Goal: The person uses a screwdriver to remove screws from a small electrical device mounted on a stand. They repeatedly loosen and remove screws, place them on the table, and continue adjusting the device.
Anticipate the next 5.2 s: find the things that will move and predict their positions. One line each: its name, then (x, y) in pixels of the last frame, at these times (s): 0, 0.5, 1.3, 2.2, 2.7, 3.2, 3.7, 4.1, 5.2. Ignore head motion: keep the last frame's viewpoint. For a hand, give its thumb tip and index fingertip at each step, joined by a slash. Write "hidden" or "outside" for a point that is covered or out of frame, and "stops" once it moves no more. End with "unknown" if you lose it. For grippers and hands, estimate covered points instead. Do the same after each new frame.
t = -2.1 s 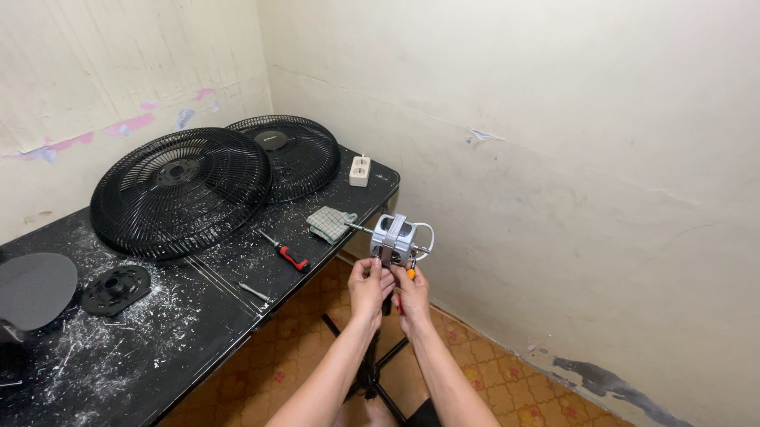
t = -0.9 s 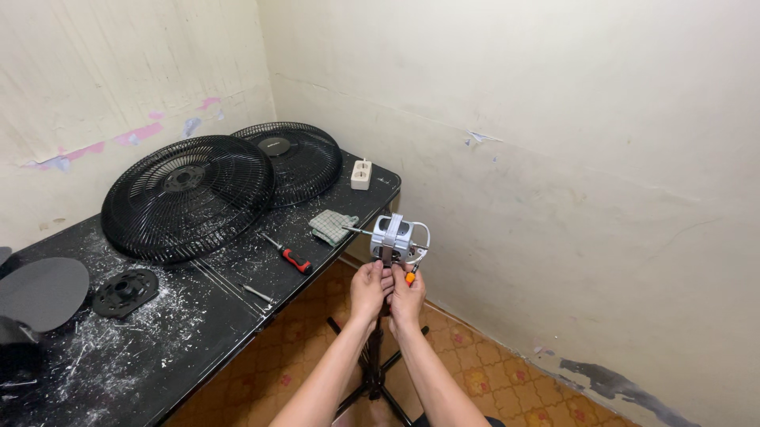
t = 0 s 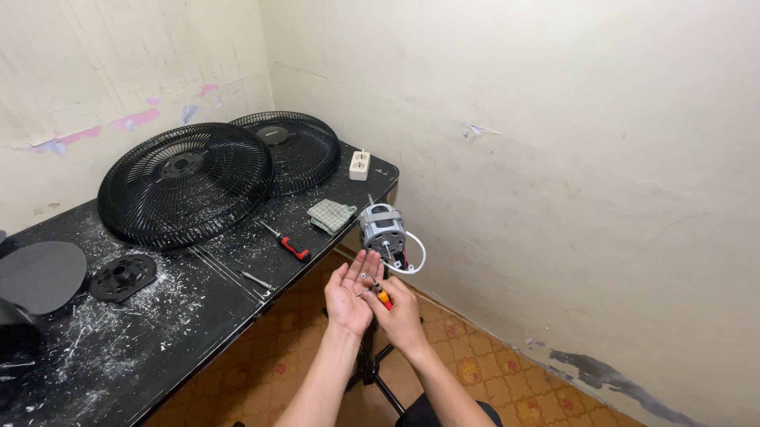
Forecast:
red and orange screwdriver: (382, 297) (369, 294) (281, 273) (267, 266) stops
small silver screw: (366, 279) (309, 300) (160, 347) (154, 351) (158, 349) (160, 342) (176, 327) (171, 328) (156, 327)
left hand: (345, 266)/(364, 254) (308, 276)/(311, 261) (135, 324)/(163, 307) (118, 327)/(158, 308) (100, 336)/(157, 308) (138, 333)/(162, 306) (137, 323)/(166, 306) (131, 324)/(156, 307) (113, 331)/(162, 305)
right hand: (364, 295)/(367, 280) (373, 285)/(358, 284) (280, 275)/(280, 268) (274, 269)/(272, 261) (174, 342)/(167, 330) (164, 337)/(162, 332) (179, 319)/(180, 329) (175, 327)/(174, 328) (158, 331)/(158, 325)

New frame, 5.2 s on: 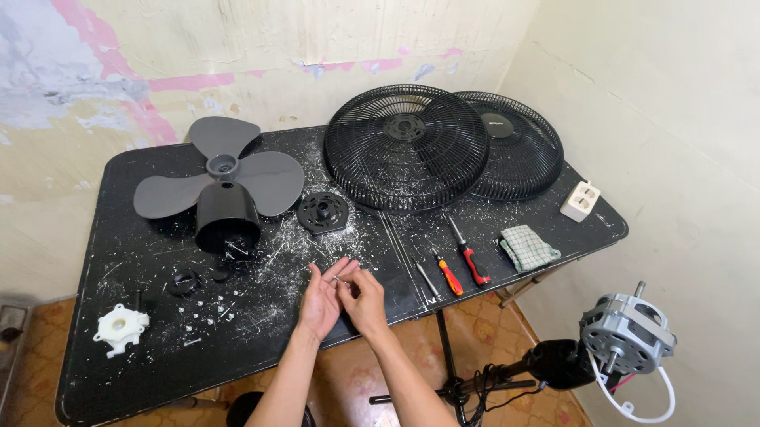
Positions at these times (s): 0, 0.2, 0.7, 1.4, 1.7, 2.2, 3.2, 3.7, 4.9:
small silver screw: (340, 280) (342, 279) (344, 275) (343, 281) (355, 272) (342, 282) (344, 280) (320, 297) (175, 359)
left hand: (309, 264)/(348, 258) (324, 265)/(350, 258) (336, 272)/(341, 268) (307, 266)/(351, 257) (308, 268)/(352, 267) (304, 268)/(349, 261) (344, 279)/(348, 271) (321, 296)/(322, 286) (187, 358)/(182, 346)
right hand: (339, 284)/(342, 280) (343, 282)/(346, 280) (345, 281)/(347, 277) (344, 284)/(345, 282) (353, 277)/(354, 277) (343, 286)/(346, 284) (348, 282)/(349, 276) (337, 292)/(341, 282) (294, 328)/(292, 323)

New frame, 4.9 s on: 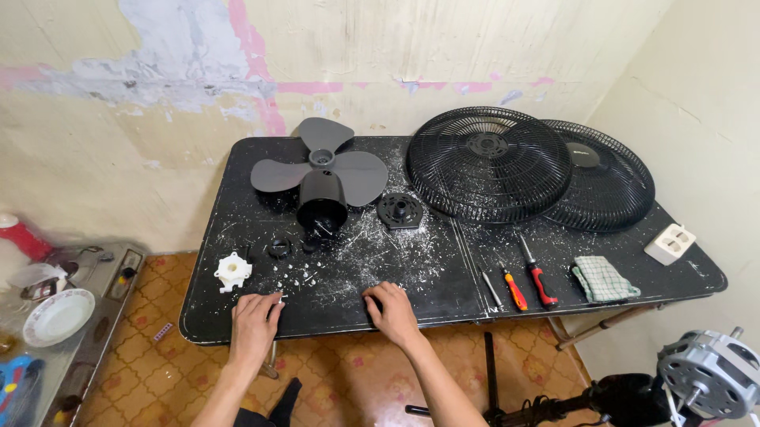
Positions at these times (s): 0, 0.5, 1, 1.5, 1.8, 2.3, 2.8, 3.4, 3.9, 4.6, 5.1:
red and orange screwdriver: (513, 288) (513, 288) (513, 288) (513, 288) (513, 288) (513, 288) (513, 288) (513, 288) (517, 287) (551, 254) (618, 289)
silver fan motor on black stand: (712, 377) (712, 377) (712, 377) (712, 377) (712, 377) (712, 377) (714, 355) (712, 348) (735, 354) (732, 355) (731, 363)
small silver screw: (281, 298) (283, 295) (282, 296) (311, 302) stops
left hand: (281, 306)/(279, 295) (282, 305)/(282, 296) (284, 305)/(282, 296) (410, 311)/(407, 307) (505, 336)/(505, 329) (644, 406)/(637, 336) (708, 400)/(692, 352) (676, 403)/(665, 336) (502, 284)/(531, 278) (560, 263)/(559, 249) (624, 301)/(617, 297)
right hand: (368, 299)/(367, 295) (369, 300)/(368, 295) (379, 307)/(379, 301) (475, 348)/(476, 341) (568, 385)/(571, 379) (737, 403)/outside (726, 371)/(756, 330) (721, 363)/(746, 321) (733, 364)/outside (729, 367)/outside outside

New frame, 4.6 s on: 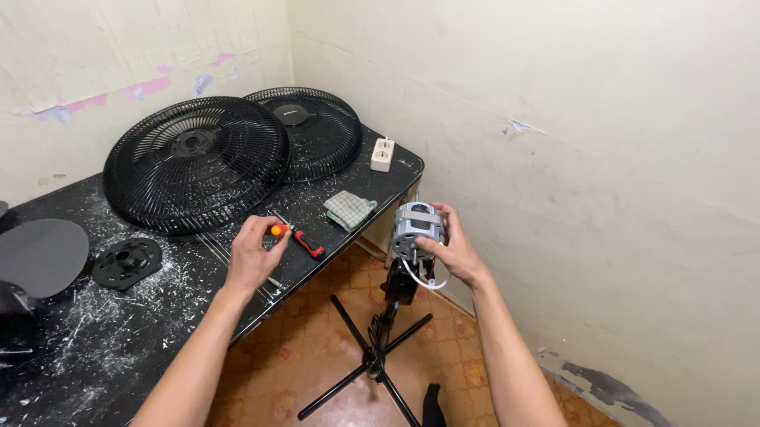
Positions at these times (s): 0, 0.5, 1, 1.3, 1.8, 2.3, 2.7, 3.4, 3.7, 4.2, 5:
red and orange screwdriver: (280, 229) (329, 232) (419, 251) (486, 265) (510, 292) (493, 295) (476, 303) (434, 279) (415, 282) (359, 292) (352, 296)
silver fan motor on black stand: (418, 231) (406, 243) (400, 242) (402, 238) (401, 239) (383, 241) (353, 231) (340, 250) (307, 260) (289, 273) (299, 273)
left hand: (287, 234)/(279, 223) (329, 242)/(326, 240) (403, 267)/(404, 261) (390, 283)/(368, 244) (409, 299)/(404, 269) (402, 296)/(387, 271) (386, 271)/(358, 260) (375, 288)/(339, 266) (348, 294)/(314, 276) (324, 325)/(295, 282) (318, 280)/(274, 261)
right hand: (417, 241)/(430, 205) (430, 243)/(434, 226) (419, 251)/(408, 250) (495, 251)/(476, 265) (517, 280)/(499, 293) (500, 283)/(484, 296) (479, 295)/(460, 305) (433, 287)/(424, 291) (410, 286)/(400, 291) (358, 302)/(353, 290) (354, 306)/(350, 287)

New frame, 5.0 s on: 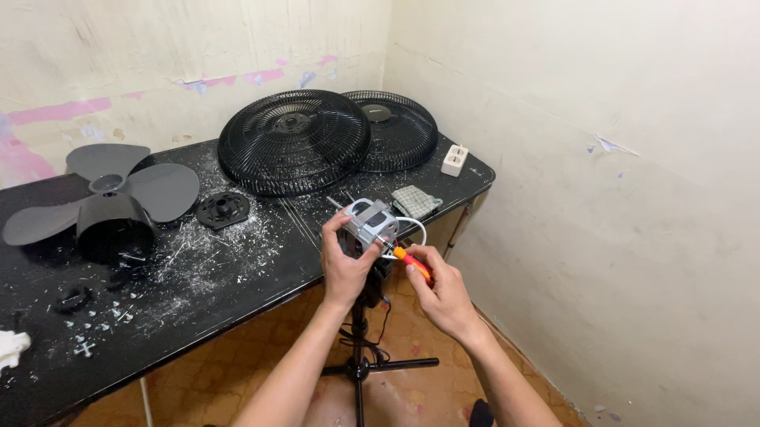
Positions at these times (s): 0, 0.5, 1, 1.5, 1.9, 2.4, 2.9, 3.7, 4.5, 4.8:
red and orange screwdriver: (408, 261) (420, 246) (413, 236) (410, 236) (405, 238) (423, 240) (410, 247) (410, 239) stops
silver fan motor on black stand: (369, 225) (375, 216) (377, 213) (376, 209) (375, 212) (380, 213) (377, 215) stops
left hand: (381, 242)/(348, 216) (391, 241)/(359, 216) (392, 240)/(361, 216) (391, 240)/(360, 216) (392, 243)/(359, 218) (395, 241)/(364, 217) (391, 244)/(362, 219) (394, 242)/(363, 219) (399, 245)/(366, 221) (399, 245)/(366, 221)
right hand: (410, 267)/(409, 251) (421, 247)/(415, 245) (419, 236)/(410, 245) (411, 235)/(410, 245) (417, 246)/(415, 231) (431, 233)/(432, 224) (426, 230)/(426, 267) (417, 251)/(419, 237) (411, 249)/(417, 234) (419, 254)/(415, 233)

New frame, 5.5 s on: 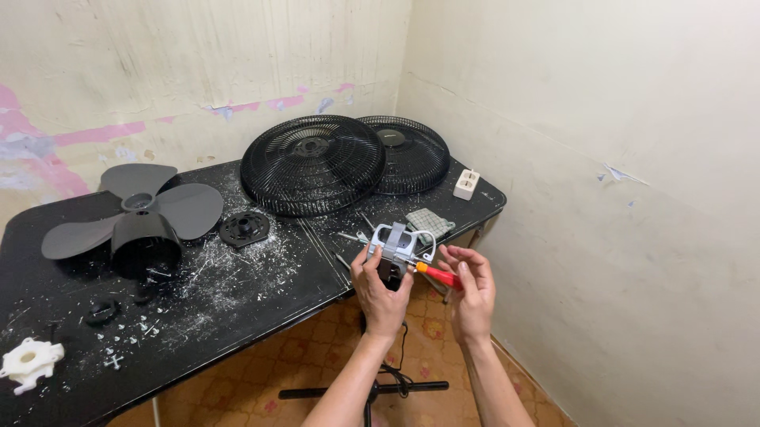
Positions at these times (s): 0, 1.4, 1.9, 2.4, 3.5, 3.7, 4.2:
right hand: (462, 263)/(457, 250) (420, 272)/(430, 265) (464, 266)/(461, 259) (437, 267)/(437, 283) (437, 270)/(431, 283) (436, 270)/(430, 299) (424, 285)/(431, 275)

